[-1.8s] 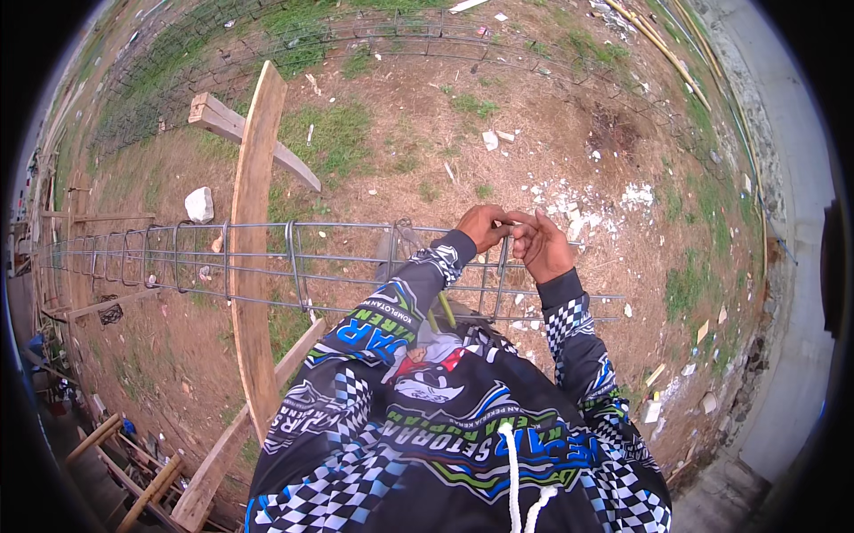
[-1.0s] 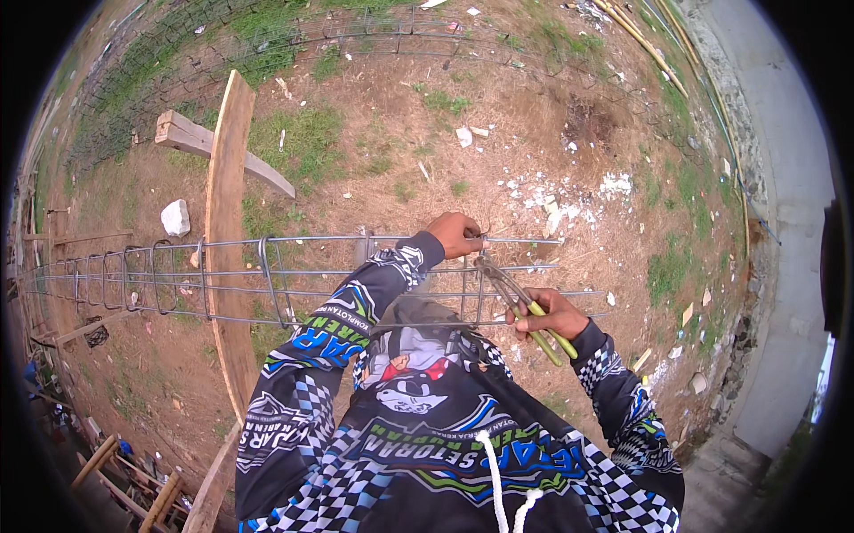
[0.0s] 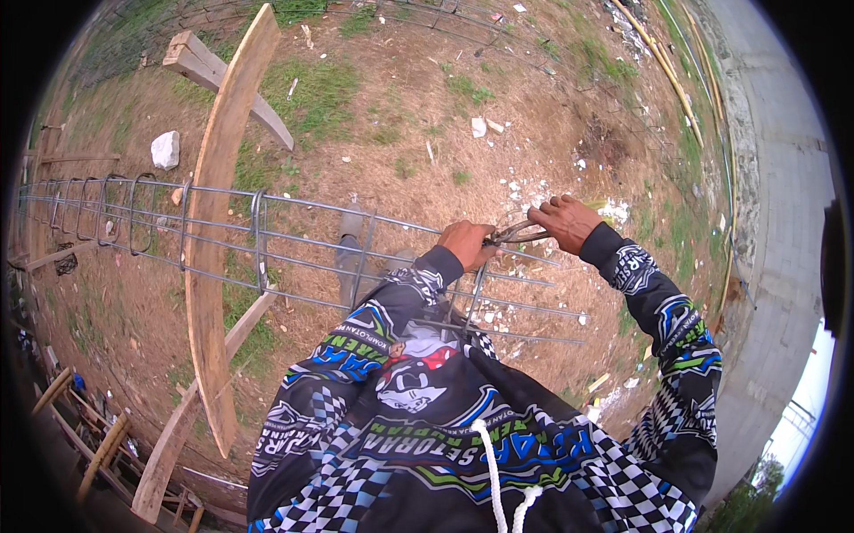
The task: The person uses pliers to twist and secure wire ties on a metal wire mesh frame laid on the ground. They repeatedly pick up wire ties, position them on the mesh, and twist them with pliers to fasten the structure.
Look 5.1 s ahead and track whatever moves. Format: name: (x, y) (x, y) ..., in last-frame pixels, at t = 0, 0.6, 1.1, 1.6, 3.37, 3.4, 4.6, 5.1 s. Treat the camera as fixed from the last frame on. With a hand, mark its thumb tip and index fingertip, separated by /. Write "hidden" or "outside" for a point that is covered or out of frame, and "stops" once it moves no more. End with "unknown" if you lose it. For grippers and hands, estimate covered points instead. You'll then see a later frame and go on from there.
pliers with yellow-green handles: (528, 231) (564, 212) (557, 203) (537, 198) (541, 222) (545, 223) (538, 223) (537, 222)
left hand: (501, 255)/(488, 236) (538, 227)/(530, 216) (545, 223)/(528, 228) (536, 213)/(532, 210) (535, 232)/(531, 215) (529, 236)/(528, 223) (531, 238)/(531, 233) (539, 243)/(532, 238)
right hand: (553, 229)/(535, 220) (546, 217)/(547, 205) (579, 207)/(549, 158) (526, 173)/(545, 174) (554, 182)/(548, 192) (556, 186)/(550, 196) (556, 168)/(548, 171) (551, 192)/(547, 190)

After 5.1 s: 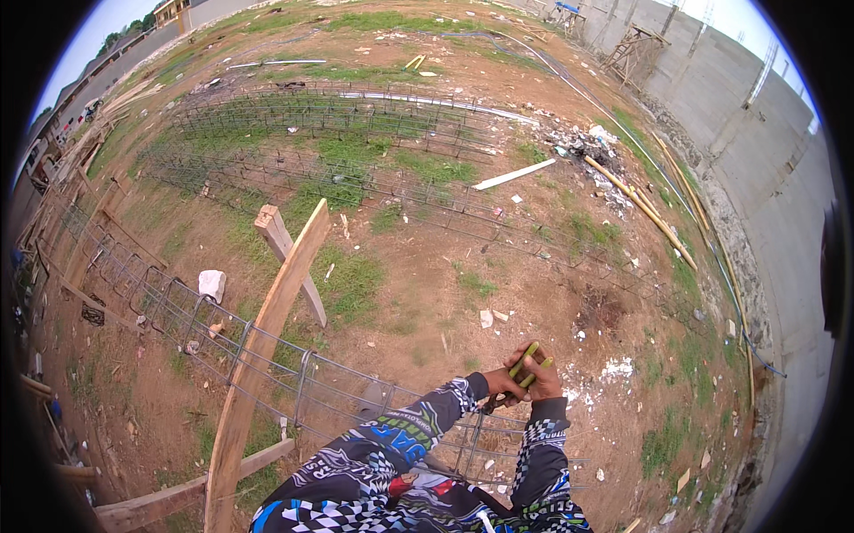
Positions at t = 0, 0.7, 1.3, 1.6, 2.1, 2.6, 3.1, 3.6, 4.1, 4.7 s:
pliers with yellow-green handles: (514, 378) (524, 390) (594, 412) (564, 434) (500, 435) (455, 417) (450, 427) stops
thin wire tie: hidden hidden hidden hidden hidden hidden (335, 416) (376, 444) (364, 448) (372, 450)
left hand: (526, 399)/(521, 398) (526, 378)/(534, 376) (505, 406)/(501, 411) (443, 320)/(447, 331) (332, 363)/(343, 366) (298, 381)/(305, 380) (332, 402)/(343, 412) (317, 401)/(308, 404) (324, 412)/(322, 402) (361, 453)/(368, 449)
right hand: (524, 355)/(522, 355) (552, 364)/(551, 358) (648, 412)/(646, 386) (608, 406)/(597, 408) (488, 430)/(499, 427) (442, 429)/(467, 414) (336, 419)/(336, 408) (387, 448)/(385, 446) (368, 455)/(370, 453) (366, 448)/(367, 447)

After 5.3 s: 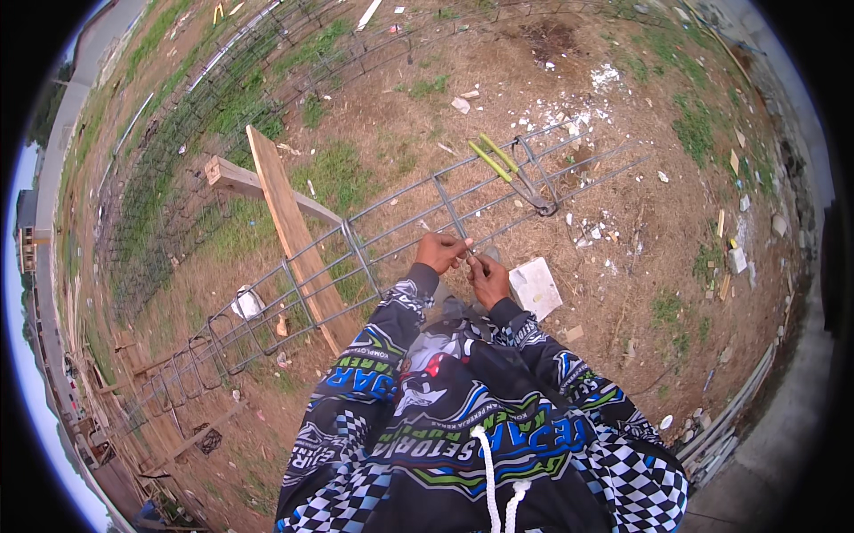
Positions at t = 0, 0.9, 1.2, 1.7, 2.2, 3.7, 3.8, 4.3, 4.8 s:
pliers with yellow-green handles: (514, 177) (514, 177) (514, 177) (514, 177) (514, 177) (518, 179) (531, 178) (643, 199) (530, 284)
right hand: (470, 260)/(467, 261) (478, 240)/(493, 228) (493, 252)/(499, 244) (496, 256)/(497, 252) (471, 274)/(476, 273) (536, 208)/(553, 205) (553, 198)/(567, 197) (650, 162)/(646, 147) (527, 298)/(519, 263)

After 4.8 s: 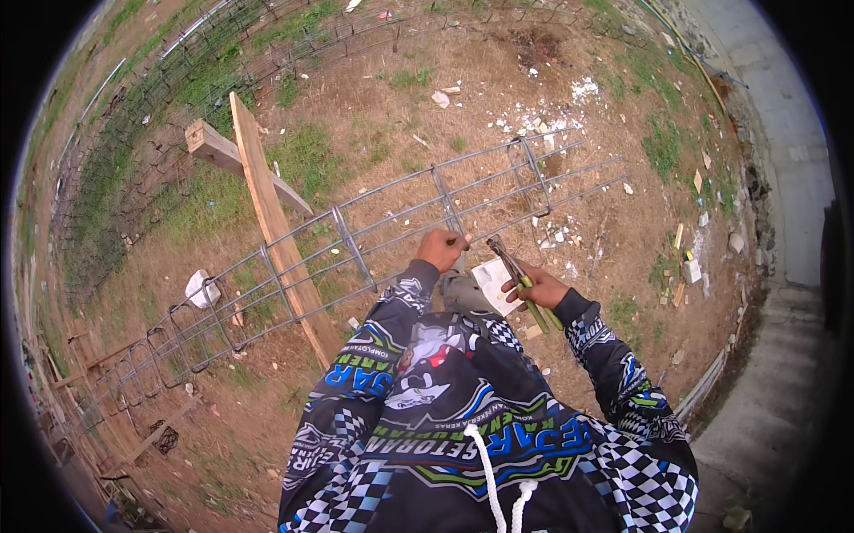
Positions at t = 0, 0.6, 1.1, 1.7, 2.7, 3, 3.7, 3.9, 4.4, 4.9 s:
pliers with yellow-green handles: (522, 282) (509, 256) (502, 284) (507, 265) (504, 265) (507, 255) (502, 267) (495, 288) (498, 272) (513, 261)
right hand: (515, 295)/(506, 261) (522, 266)/(495, 238) (492, 275)/(493, 288) (504, 281)/(515, 258) (507, 281)/(522, 259) (513, 268)/(519, 246) (508, 285)/(517, 265) (495, 284)/(493, 298) (500, 284)/(505, 287) (514, 276)/(523, 251)

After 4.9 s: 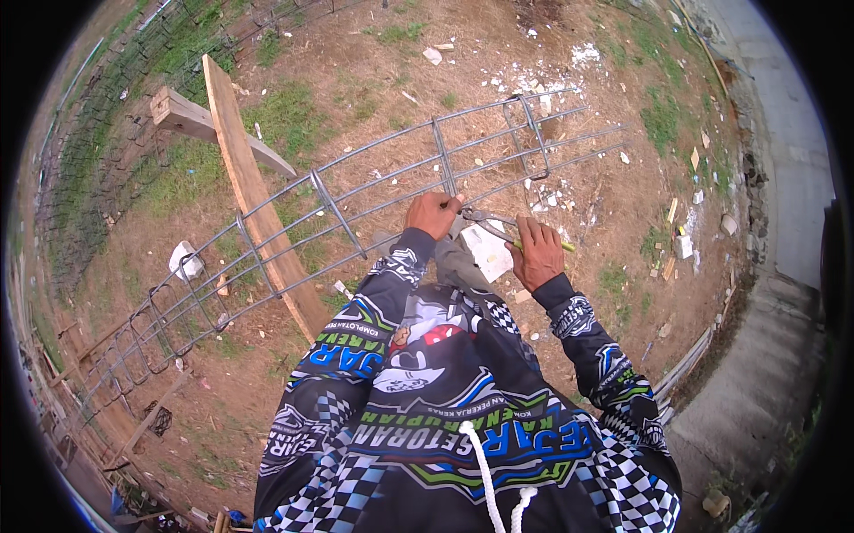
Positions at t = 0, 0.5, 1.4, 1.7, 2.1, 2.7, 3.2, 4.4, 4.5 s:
pliers with yellow-green handles: (511, 231) (493, 241) (491, 242) (487, 256) (488, 253) (494, 236) (499, 234) (507, 134) (504, 132)
left hand: (461, 198)/(451, 208) (460, 200)/(449, 211) (460, 198)/(447, 211) (462, 200)/(448, 212) (462, 199)/(451, 212) (462, 199)/(449, 209) (465, 186)/(455, 200) (390, 431)/(392, 433) (392, 458)/(395, 461)
right hand: (510, 246)/(521, 220) (493, 261)/(507, 233) (492, 254)/(501, 240) (493, 277)/(482, 245) (498, 271)/(484, 243) (496, 250)/(494, 229) (499, 247)/(501, 230) (495, 133)/(500, 101) (496, 129)/(500, 99)

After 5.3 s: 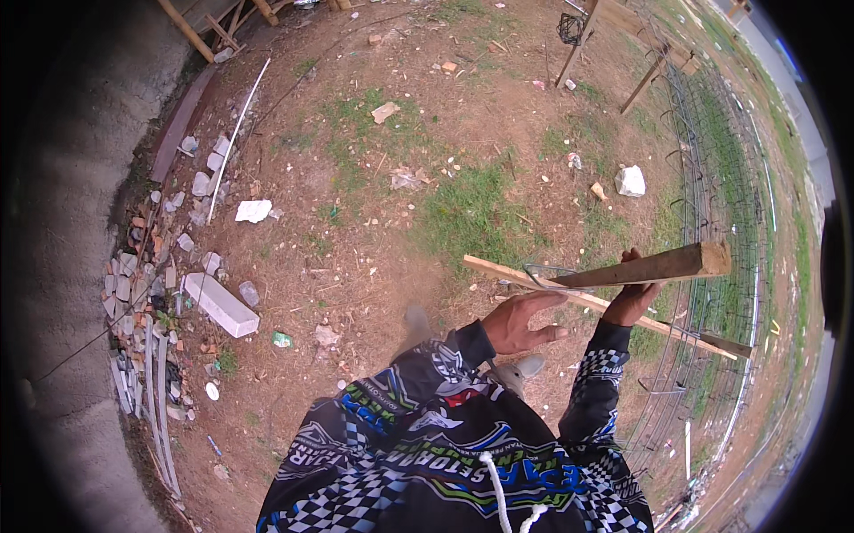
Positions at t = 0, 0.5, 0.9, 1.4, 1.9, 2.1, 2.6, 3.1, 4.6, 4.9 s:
left hand: (558, 331)/(557, 290) (361, 198)/(360, 194) (350, 147)/(346, 148) (392, 78)/(390, 82) (465, 9)/(462, 13) (488, 15)/(482, 20) (473, 1)/(469, 4) outside outside outside
right hand: (661, 284)/(646, 259) (666, 315)/(651, 293) (657, 378)/(655, 359) (546, 220)/(535, 221) (484, 100)/(480, 110) (495, 103)/(492, 112) (568, 59)/(567, 66) (523, 27)/(521, 32) outside outside

